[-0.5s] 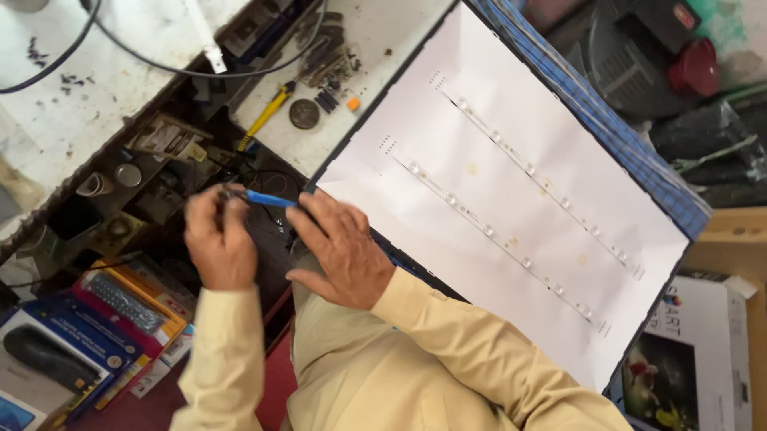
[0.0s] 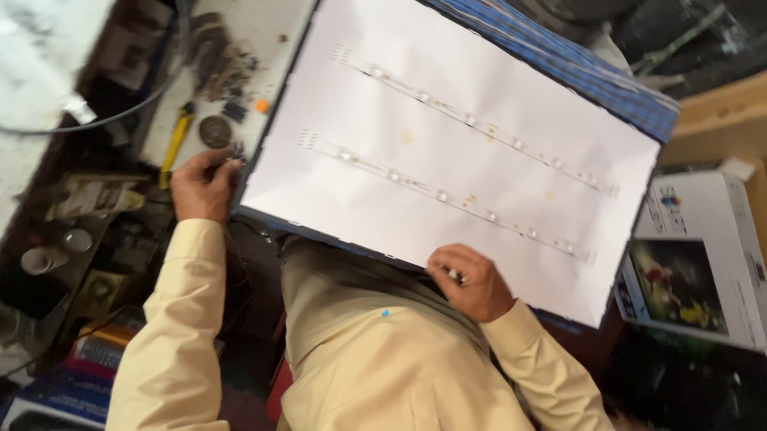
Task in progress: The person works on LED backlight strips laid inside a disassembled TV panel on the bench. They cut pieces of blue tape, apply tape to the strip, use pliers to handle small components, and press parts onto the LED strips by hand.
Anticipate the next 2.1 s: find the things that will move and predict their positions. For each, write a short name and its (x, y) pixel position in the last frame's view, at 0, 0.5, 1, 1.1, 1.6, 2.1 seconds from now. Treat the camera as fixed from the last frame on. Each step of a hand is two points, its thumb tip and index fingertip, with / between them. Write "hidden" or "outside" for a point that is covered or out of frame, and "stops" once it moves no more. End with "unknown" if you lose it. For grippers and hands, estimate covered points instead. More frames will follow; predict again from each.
blue-handled tool: (217, 206) (256, 173) stops
left hand: (245, 146)/(237, 132) (269, 149)/(281, 135) (452, 222)/(446, 174) (452, 221)/(447, 174) (465, 213)/(461, 163) (524, 147)/(513, 87)
right hand: (432, 269)/(431, 264) (538, 240)/(540, 230) (544, 239)/(545, 222) (543, 239)/(546, 222) (561, 227)/(565, 211) (578, 157)/(580, 134)

